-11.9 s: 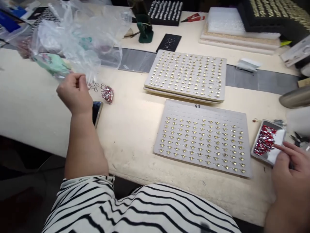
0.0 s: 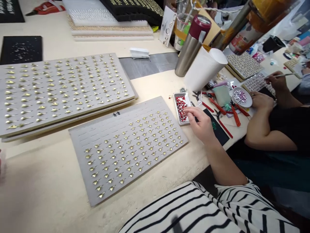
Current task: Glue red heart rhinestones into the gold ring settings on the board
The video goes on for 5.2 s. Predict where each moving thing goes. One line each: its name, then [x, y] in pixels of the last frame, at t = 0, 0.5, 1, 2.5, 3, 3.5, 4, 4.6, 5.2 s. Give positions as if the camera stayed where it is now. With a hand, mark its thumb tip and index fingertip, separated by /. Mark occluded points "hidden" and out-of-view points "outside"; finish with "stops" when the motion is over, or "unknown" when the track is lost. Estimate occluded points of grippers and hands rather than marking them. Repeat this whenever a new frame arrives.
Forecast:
clear plastic glue cone: [195, 107] [196, 106] [196, 106] [206, 104] [202, 97] [170, 157] [137, 141] [153, 144] [166, 141]
orange-handled cutting pliers: [217, 106] [217, 106] [217, 106] [217, 106] [217, 106] [217, 106] [220, 103] [227, 85] [235, 97]
right hand: [190, 114]/[183, 112] [189, 115]/[182, 112] [189, 115]/[182, 113] [211, 104]/[206, 102] [199, 101]/[202, 104] [170, 176]/[181, 168] [215, 103]/[216, 101] [227, 91]/[223, 94] [216, 112]/[216, 102]

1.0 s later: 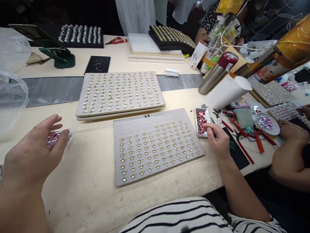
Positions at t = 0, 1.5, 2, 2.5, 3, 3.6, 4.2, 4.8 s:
clear plastic glue cone: [217, 122] [227, 122] [221, 115] [193, 157] [170, 137] [180, 143] [190, 144] [194, 145]
orange-handled cutting pliers: [238, 126] [238, 126] [238, 126] [238, 126] [241, 124] [249, 109] [258, 120] [209, 143]
right hand: [209, 129]/[202, 126] [232, 122]/[226, 120] [219, 118]/[221, 122] [192, 172]/[201, 170] [236, 123]/[236, 121] [249, 114]/[244, 116] [236, 130]/[238, 121] [209, 153]/[203, 135]

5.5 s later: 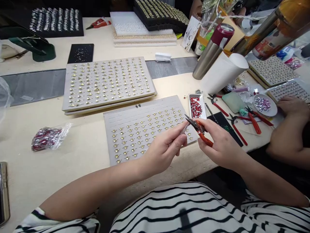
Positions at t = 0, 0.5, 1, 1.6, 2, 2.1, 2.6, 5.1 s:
clear plastic glue cone: [183, 131] [181, 132] [171, 136] [177, 143] [163, 126] [153, 112] [117, 122] hidden
orange-handled cutting pliers: [200, 129] [198, 129] [235, 103] [228, 104] [228, 104] [228, 104] [228, 104] hidden
left hand: [187, 137]/[194, 121] [187, 136]/[193, 121] [174, 130]/[179, 134] [169, 129]/[168, 132] [146, 143]/[158, 147] [150, 169]/[158, 170] [150, 196]/[158, 196] [104, 135]/[112, 134]
right hand: [200, 140]/[191, 123] [200, 140]/[192, 124] [231, 108]/[239, 102] [189, 142]/[198, 109] [174, 127]/[152, 120] [157, 114]/[145, 113] [111, 124]/[108, 124] unknown

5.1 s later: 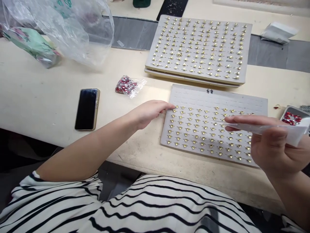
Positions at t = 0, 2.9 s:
left hand: [173, 106]/[177, 108] [176, 98]/[180, 87]

